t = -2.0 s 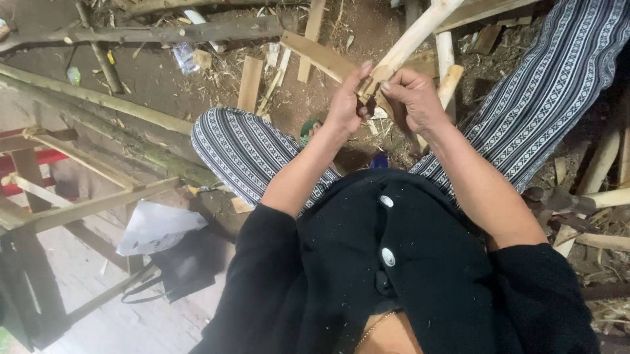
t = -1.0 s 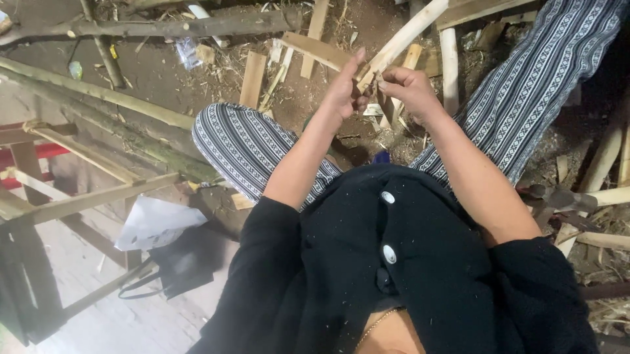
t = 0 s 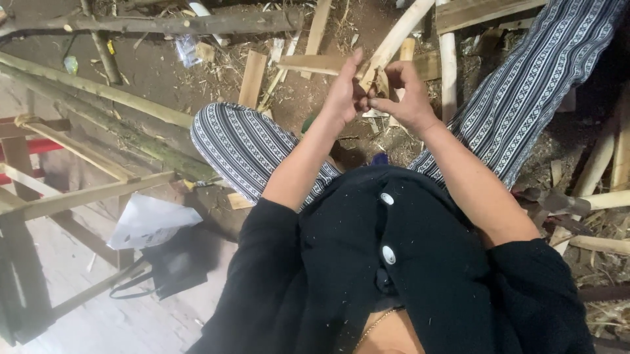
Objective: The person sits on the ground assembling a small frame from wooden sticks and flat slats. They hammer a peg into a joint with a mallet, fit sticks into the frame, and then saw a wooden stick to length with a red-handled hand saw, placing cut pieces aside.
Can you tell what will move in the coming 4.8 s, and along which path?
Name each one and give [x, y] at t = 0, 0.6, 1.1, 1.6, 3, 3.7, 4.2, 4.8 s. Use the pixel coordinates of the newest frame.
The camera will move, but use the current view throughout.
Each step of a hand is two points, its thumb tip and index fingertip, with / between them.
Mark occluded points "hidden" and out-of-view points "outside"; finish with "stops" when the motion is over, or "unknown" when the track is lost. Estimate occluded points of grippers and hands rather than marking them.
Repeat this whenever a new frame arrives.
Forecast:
left hand: [359, 52]/[378, 70] [354, 56]/[359, 47] [355, 58]/[362, 47] [355, 58]/[366, 53] [361, 69]/[374, 57] [357, 49]/[382, 76] [357, 50]/[380, 74] [349, 47]/[369, 65]
right hand: [373, 104]/[386, 74] [386, 99]/[380, 65] [382, 100]/[379, 68] [376, 101]/[384, 55] [390, 83]/[389, 85] [380, 93]/[379, 88] [377, 95]/[375, 87] [375, 101]/[371, 79]

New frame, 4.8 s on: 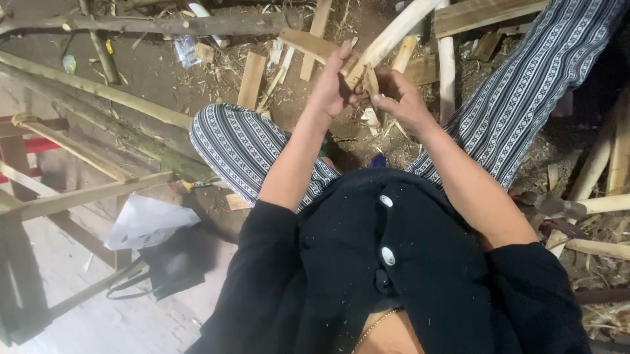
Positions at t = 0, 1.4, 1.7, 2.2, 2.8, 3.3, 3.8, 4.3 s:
wooden frame of sticks and slats: [366, 65] [379, 70] [378, 70] [377, 70] [371, 75] [375, 80] [364, 84] [344, 84]
left hand: [347, 45]/[366, 63] [370, 69]/[380, 62] [363, 71]/[374, 60] [363, 67]/[373, 60] [353, 71]/[366, 66] [359, 76]/[369, 74] [348, 73]/[361, 78] [318, 76]/[335, 82]
right hand: [373, 100]/[369, 78] [389, 84]/[386, 82] [390, 83]/[387, 87] [390, 81]/[391, 88] [381, 90]/[382, 82] [381, 94]/[384, 89] [392, 98]/[394, 83] [402, 154]/[405, 145]

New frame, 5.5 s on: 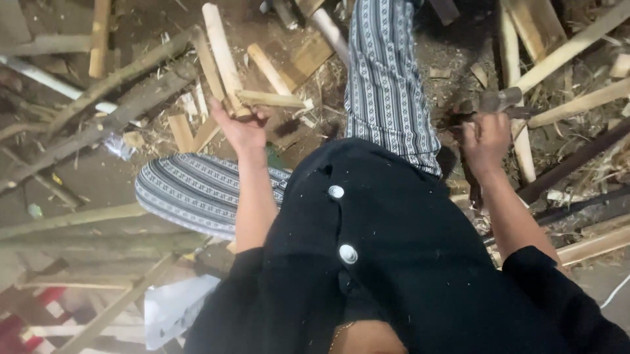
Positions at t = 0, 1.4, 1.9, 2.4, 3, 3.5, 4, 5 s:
wooden frame of sticks and slats: [236, 87] [241, 87] [252, 88] [244, 87] [253, 90] [258, 89] [253, 89] [248, 90]
red-handled pliers: [494, 104] [479, 106] [475, 112] [496, 111] [485, 124] [486, 113] [476, 78] [331, 138]
left hand: [203, 92]/[227, 92] [214, 95]/[234, 88] [223, 95]/[253, 83] [218, 96]/[247, 82] [226, 94]/[252, 86] [227, 94]/[256, 85] [225, 92]/[257, 80] [220, 95]/[247, 83]
right hand: [463, 124]/[474, 117] [472, 108]/[484, 101] [498, 106]/[532, 88] [524, 120]/[532, 113] [503, 111]/[495, 114] [505, 103]/[500, 101] [490, 76]/[486, 60] [355, 147]/[337, 115]

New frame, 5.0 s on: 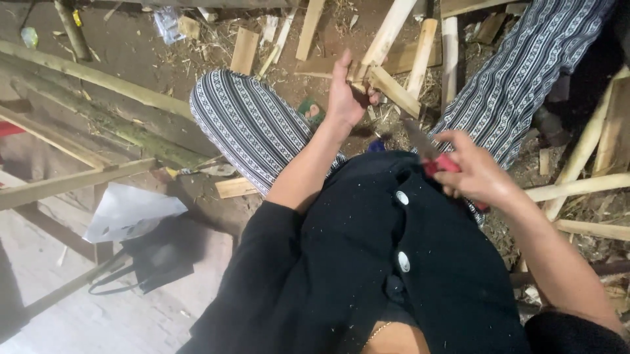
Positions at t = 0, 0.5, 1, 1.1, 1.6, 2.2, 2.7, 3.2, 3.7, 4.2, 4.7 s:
wooden frame of sticks and slats: [372, 65] [374, 66] [373, 68] [373, 67] [378, 68] [387, 72] [381, 64] [380, 61] [387, 64] stops
red-handled pliers: [435, 157] [438, 136] [408, 110] [405, 109] [408, 111] [411, 117] [410, 107] [409, 106] [413, 111] stops
left hand: [346, 52]/[375, 58] [351, 56]/[370, 62] [350, 60]/[372, 61] [353, 60]/[377, 64] [358, 66]/[374, 65] [374, 66]/[379, 62] [362, 57]/[380, 49] [362, 56]/[379, 48] [371, 68]/[382, 55] [373, 70]/[384, 61] [372, 65]/[388, 56]
right hand: [440, 176]/[438, 138] [442, 160]/[442, 149] [409, 133]/[412, 123] [407, 137]/[412, 124] [415, 144]/[416, 127] [406, 150]/[417, 134] [411, 139]/[418, 122] [413, 139]/[420, 122] [412, 144]/[423, 131] [410, 143]/[419, 131] [399, 143]/[411, 119]

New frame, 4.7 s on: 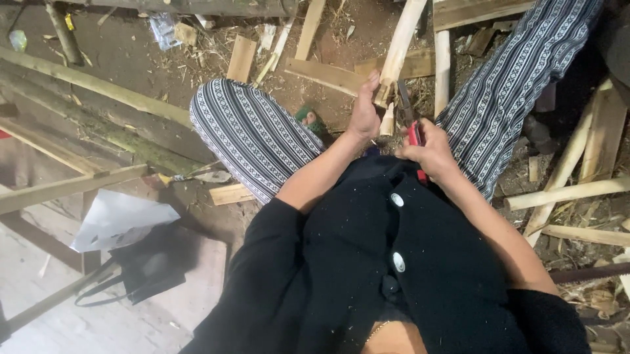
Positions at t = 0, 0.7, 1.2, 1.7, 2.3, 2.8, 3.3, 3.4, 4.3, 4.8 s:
wooden frame of sticks and slats: [388, 77] [372, 76] [377, 71] [381, 71] [389, 80] [390, 90] [392, 100] [392, 101] [389, 103] [389, 107]
red-handled pliers: [411, 124] [410, 113] [409, 120] [411, 123] [416, 126] [415, 135] [407, 148] [406, 147] [403, 149] [399, 152]
left hand: [372, 77]/[387, 69] [355, 65]/[374, 62] [361, 66]/[376, 62] [366, 69]/[377, 62] [376, 70]/[382, 66] [382, 82]/[390, 81] [390, 110]/[392, 99] [391, 114]/[393, 101] [385, 117]/[388, 104] [388, 118]/[393, 109]
right hand: [398, 153]/[409, 130] [398, 133]/[405, 115] [405, 152]/[405, 137] [412, 151]/[418, 148] [417, 153]/[417, 143] [419, 163]/[424, 156] [411, 176]/[414, 169] [411, 178]/[412, 170] [409, 178]/[406, 166] [405, 178]/[398, 161]

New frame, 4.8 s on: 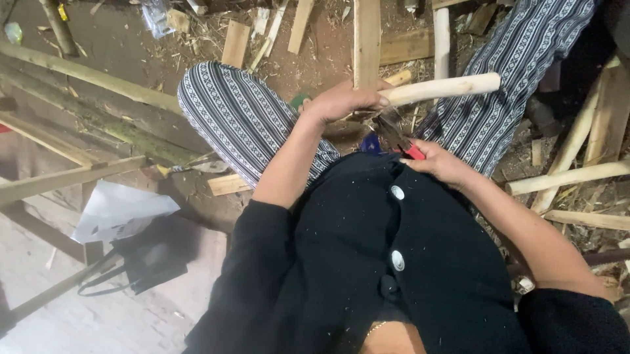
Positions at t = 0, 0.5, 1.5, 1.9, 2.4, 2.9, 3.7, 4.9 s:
wooden frame of sticks and slats: [388, 92] [399, 83] [404, 85] [403, 84] [399, 83] [397, 81] [399, 85] [391, 96]
red-handled pliers: [400, 140] [416, 133] [412, 134] stops
left hand: [386, 103]/[392, 94] [397, 97]/[405, 81] [401, 94]/[405, 83] [400, 90]/[405, 78] [396, 87]/[398, 78] [394, 90]/[394, 77] [394, 92]/[396, 81] [388, 88]/[381, 99]
right hand: [406, 166]/[399, 149] [410, 155]/[408, 141] [403, 152]/[414, 141] [400, 150]/[416, 134] [406, 151]/[421, 134] [404, 156]/[413, 150] [397, 149]/[410, 137] [409, 146]/[420, 132]

